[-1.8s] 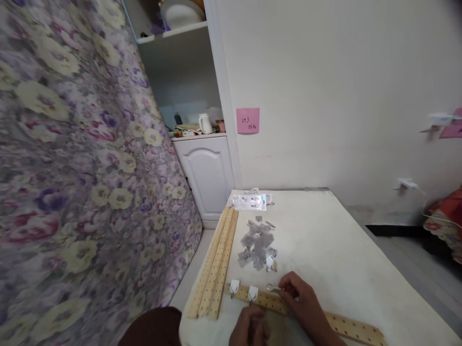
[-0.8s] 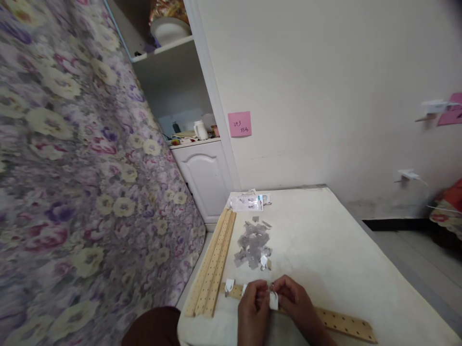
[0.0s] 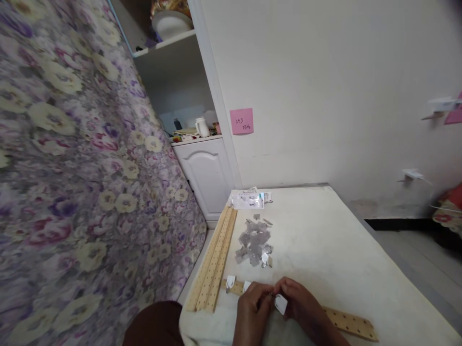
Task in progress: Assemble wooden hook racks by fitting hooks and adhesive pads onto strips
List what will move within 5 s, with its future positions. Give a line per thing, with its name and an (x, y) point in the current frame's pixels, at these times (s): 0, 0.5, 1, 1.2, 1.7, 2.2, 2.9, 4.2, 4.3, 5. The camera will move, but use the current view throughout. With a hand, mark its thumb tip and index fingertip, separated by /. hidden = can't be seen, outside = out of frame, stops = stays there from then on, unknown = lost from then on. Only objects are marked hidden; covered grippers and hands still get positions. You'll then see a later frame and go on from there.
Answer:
white adhesive hook with metal prong: (280, 304) (280, 311) (268, 304) (266, 300) (265, 297) stops
left hand: (271, 294)/(278, 294) (274, 314)/(274, 320) (267, 308)/(263, 320) (266, 308)/(264, 317) (266, 308)/(265, 312) (269, 307)/(267, 312) stops
right hand: (281, 286)/(277, 294) (279, 299)/(280, 298) (278, 313)/(269, 300) (277, 306)/(264, 298) (275, 298)/(263, 291) (276, 296)/(264, 289) (275, 293)/(264, 286) (274, 294)/(264, 287) stops

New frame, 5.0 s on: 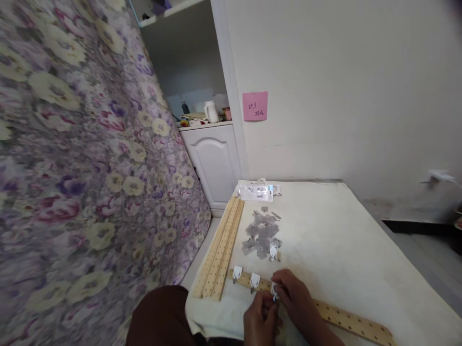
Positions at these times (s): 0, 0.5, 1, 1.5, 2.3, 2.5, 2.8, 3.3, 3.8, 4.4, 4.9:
left hand: (279, 300)/(276, 303) (277, 304)/(274, 304) (275, 311)/(272, 314) (273, 313)/(273, 313) (272, 315)/(273, 315) (272, 318)/(272, 316) (273, 317)/(273, 316) (272, 321)/(272, 317) (274, 317)/(272, 313) (278, 309)/(276, 286) (276, 303)/(277, 286)
right hand: (280, 288)/(273, 284) (277, 288)/(275, 281) (278, 279)/(276, 283) (277, 292)/(275, 283) (258, 280)/(250, 277) (256, 282)/(250, 280) (255, 285)/(252, 280) (253, 279)/(250, 280) (300, 306)/(293, 287) (305, 313)/(299, 298) (300, 301)/(294, 291)

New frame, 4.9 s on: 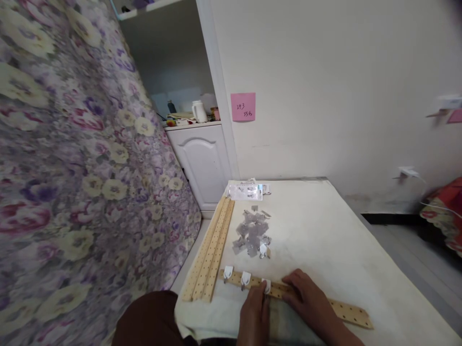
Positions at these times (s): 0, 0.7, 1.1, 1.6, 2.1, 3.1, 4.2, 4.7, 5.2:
white adhesive hook with metal prong: (263, 249) (263, 249) (263, 249) (263, 249) (263, 249) (263, 249) (263, 249) (282, 257) (302, 258)
white adhesive hook with metal prong: hidden hidden hidden hidden hidden hidden hidden (273, 258) (284, 259)
left hand: (266, 299)/(267, 283) (268, 297)/(269, 281) (266, 296)/(267, 302) (265, 296)/(268, 302) (267, 299)/(269, 300) (259, 316)/(261, 313) unknown
right hand: (288, 295)/(283, 286) (274, 279)/(270, 285) (274, 279)/(270, 285) (272, 281)/(271, 285) (268, 282)/(271, 284) (289, 305)/(284, 296) (269, 262)/(263, 246) (281, 261)/(277, 250) (302, 264)/(297, 252)

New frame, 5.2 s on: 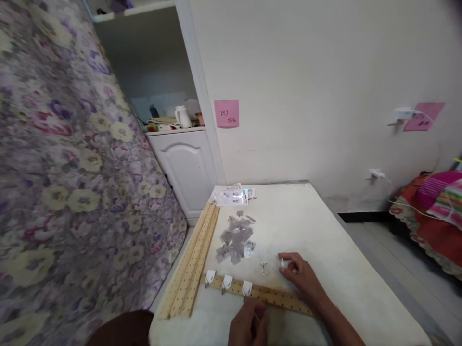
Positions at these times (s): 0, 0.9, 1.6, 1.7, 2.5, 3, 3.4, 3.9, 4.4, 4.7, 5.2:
white adhesive hook with metal prong: (284, 263) (278, 288) (274, 280) (273, 279) (267, 277) (276, 287) (265, 285) (278, 299) (272, 299) (269, 298) (269, 296)
right hand: (283, 270)/(279, 258) (281, 303)/(271, 283) (279, 291)/(270, 273) (280, 290)/(269, 272) (279, 292)/(269, 267) (274, 281)/(268, 281) (281, 275)/(279, 274) (280, 295)/(276, 292) (275, 294)/(274, 296) (273, 292)/(270, 294) (273, 287)/(270, 292)

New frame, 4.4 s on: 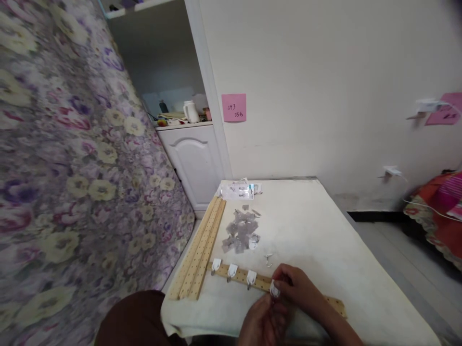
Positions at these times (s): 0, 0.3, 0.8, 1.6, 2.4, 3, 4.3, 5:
right hand: (277, 284)/(276, 285) (276, 282)/(273, 283) (276, 277)/(272, 282) (276, 278)/(271, 281) (300, 256)/(295, 254) (278, 281)/(275, 280) (274, 281)/(276, 282) (274, 278)/(276, 281)

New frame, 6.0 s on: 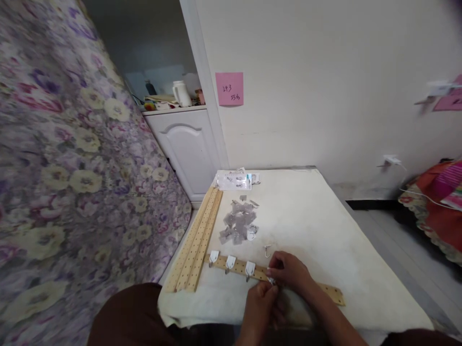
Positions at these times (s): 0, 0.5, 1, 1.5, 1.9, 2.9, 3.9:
white adhesive hook with metal prong: (266, 249) (266, 249) (266, 249) (266, 249) (266, 247) (290, 274) (296, 285)
left hand: (280, 284)/(278, 295) (276, 301)/(276, 302) (240, 286)/(252, 269) (246, 279)/(255, 269) (245, 280)/(254, 268) (283, 266)/(286, 280) (300, 291)/(297, 299)
right hand: (270, 273)/(273, 270) (275, 261)/(275, 267) (276, 267)/(274, 266) (278, 261)/(275, 261) (271, 249)/(267, 247) (292, 271)/(288, 268) (301, 278)/(292, 278)

